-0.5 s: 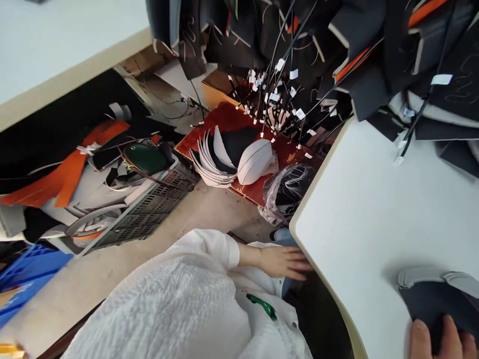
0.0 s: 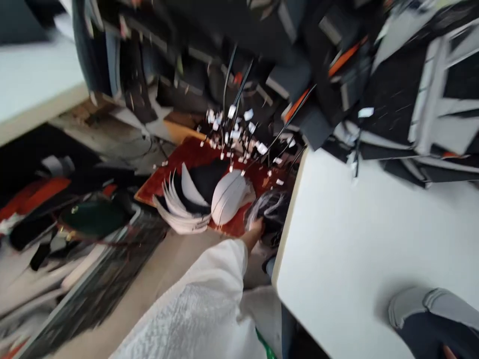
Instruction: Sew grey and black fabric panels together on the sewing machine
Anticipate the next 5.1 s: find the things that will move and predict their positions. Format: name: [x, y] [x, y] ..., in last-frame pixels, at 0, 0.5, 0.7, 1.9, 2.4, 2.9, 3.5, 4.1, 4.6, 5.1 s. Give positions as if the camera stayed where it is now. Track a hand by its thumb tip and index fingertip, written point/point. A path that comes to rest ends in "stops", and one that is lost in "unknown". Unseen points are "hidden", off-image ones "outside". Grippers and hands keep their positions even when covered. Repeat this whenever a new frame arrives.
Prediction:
curved grey fabric piece: hidden hidden [316, 147] outside outside outside outside outside outside outside

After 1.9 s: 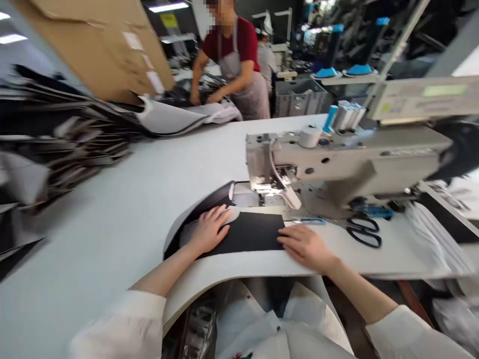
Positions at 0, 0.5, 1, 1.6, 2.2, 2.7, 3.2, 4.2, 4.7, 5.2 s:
black fabric panel: [236, 231] [228, 223] [235, 227] [247, 232] [248, 233] [255, 230] [258, 228] [257, 228] [257, 224] [256, 222]
curved grey fabric piece: [202, 227] [217, 219] [225, 218] [229, 232] [225, 231] [242, 209] [246, 207] [243, 206] stops
black-handled scissors: [358, 228] [375, 224] [383, 236] stops
blue thread snips: [308, 220] [308, 220] [320, 220] [336, 220] [333, 217] stops
left hand: [228, 224]/[232, 211] [234, 217]/[233, 205] [237, 219]/[236, 207] [243, 222]/[241, 213] [237, 220]/[245, 207] [245, 214]/[257, 204] [248, 210]/[264, 204] [252, 209]/[264, 204] [250, 205]/[264, 202] [250, 204]/[265, 201]
right hand: [286, 243]/[278, 239] [352, 228]/[344, 220] [326, 216]/[318, 211] [292, 200]/[295, 188] [261, 256]/[251, 235] [280, 232]/[266, 225] [274, 233]/[262, 227] [271, 241]/[261, 232] [273, 236]/[261, 226] [270, 243]/[259, 232]

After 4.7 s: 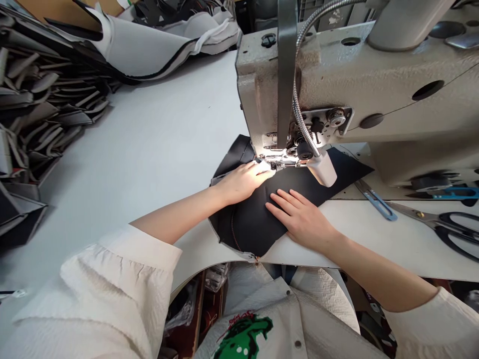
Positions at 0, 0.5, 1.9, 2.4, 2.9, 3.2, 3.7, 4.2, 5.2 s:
black fabric panel: [262, 202] [262, 200] [278, 194] [273, 192] [266, 191] [255, 184] [240, 169] [244, 161] [238, 138]
curved grey fabric piece: [243, 175] [245, 175] hidden hidden [248, 186] [233, 193] [248, 186] [265, 177] hidden
right hand: [283, 219]/[268, 206] [279, 228]/[265, 214] [243, 207]/[234, 198] unknown

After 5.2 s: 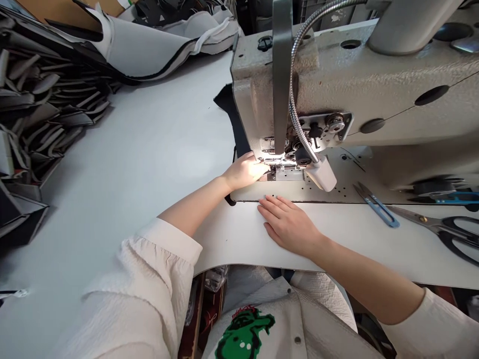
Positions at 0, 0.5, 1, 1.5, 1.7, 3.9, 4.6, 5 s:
black fabric panel: [238, 140] [242, 142] [237, 123] [192, 246] [192, 249] [234, 237] [258, 259] [265, 263]
curved grey fabric piece: hidden hidden hidden [184, 219] [185, 203] [283, 229] hidden hidden
curved grey fabric piece: hidden hidden hidden hidden hidden [227, 295] [234, 199] [232, 190]
left hand: [264, 168]/[268, 173] [255, 183]/[253, 159] [242, 171]/[248, 166] [211, 236]/[196, 197] [217, 243]/[192, 198] [224, 267]/[229, 259] [245, 183]/[245, 175] [252, 212]/[266, 187]
right hand: [266, 222]/[259, 208] [265, 223]/[258, 211] [271, 219]/[260, 215] [232, 238]/[210, 247] [212, 229]/[198, 237] unknown

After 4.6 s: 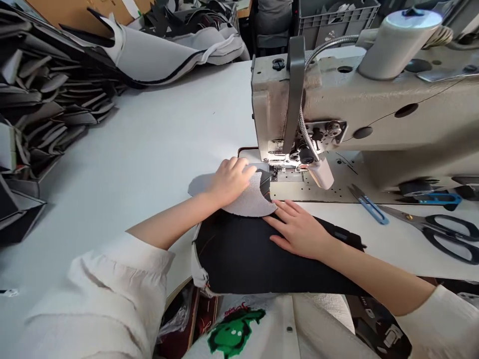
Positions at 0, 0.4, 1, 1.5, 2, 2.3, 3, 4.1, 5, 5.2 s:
black fabric panel: [262, 251] [268, 256] [270, 252] [275, 255] [277, 253] [271, 235] [269, 224] [267, 218] [250, 205] [248, 203]
curved grey fabric piece: hidden hidden hidden hidden hidden hidden hidden [313, 234] [288, 231] [282, 229]
curved grey fabric piece: [238, 197] [237, 188] [245, 186] [247, 188] [246, 185] [245, 168] [244, 159] [240, 139] [249, 139] [252, 138]
left hand: [248, 183]/[249, 176] [255, 210]/[268, 186] [262, 204]/[276, 184] [262, 204]/[275, 187] [260, 200]/[275, 188] [257, 185]/[275, 180] [263, 176]/[273, 177] [267, 176]/[275, 180] [267, 172]/[271, 178] [268, 173]/[271, 178]
right hand: [270, 236]/[264, 219] [283, 225]/[277, 214] [290, 219]/[282, 205] [295, 215]/[286, 205] [295, 215]/[286, 204] [289, 203]/[287, 202] [287, 200]/[282, 191] [292, 202]/[273, 196] [281, 199]/[267, 188] [277, 198]/[266, 188]

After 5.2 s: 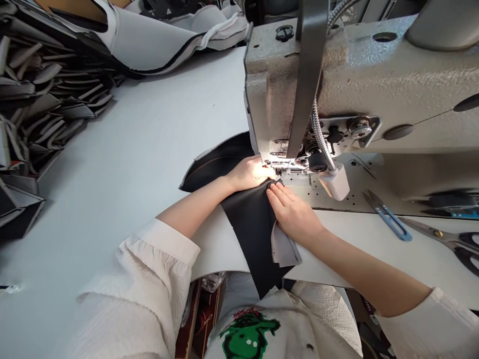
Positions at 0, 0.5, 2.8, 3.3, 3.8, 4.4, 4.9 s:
black fabric panel: [247, 209] [242, 202] hidden [221, 264] [183, 255] [205, 276] [285, 338]
curved grey fabric piece: [284, 245] [278, 236] hidden hidden [260, 293] [271, 309] hidden
curved grey fabric piece: [253, 135] [257, 114] hidden [249, 187] [216, 186] [217, 196] [209, 225]
white striped fabric strip: hidden hidden outside [397, 353] [316, 300] [294, 262] [283, 196]
right hand: [281, 204]/[268, 192] [278, 198]/[266, 185] [374, 306]/[365, 314] outside outside [276, 245]/[261, 239] [282, 218]/[271, 207]

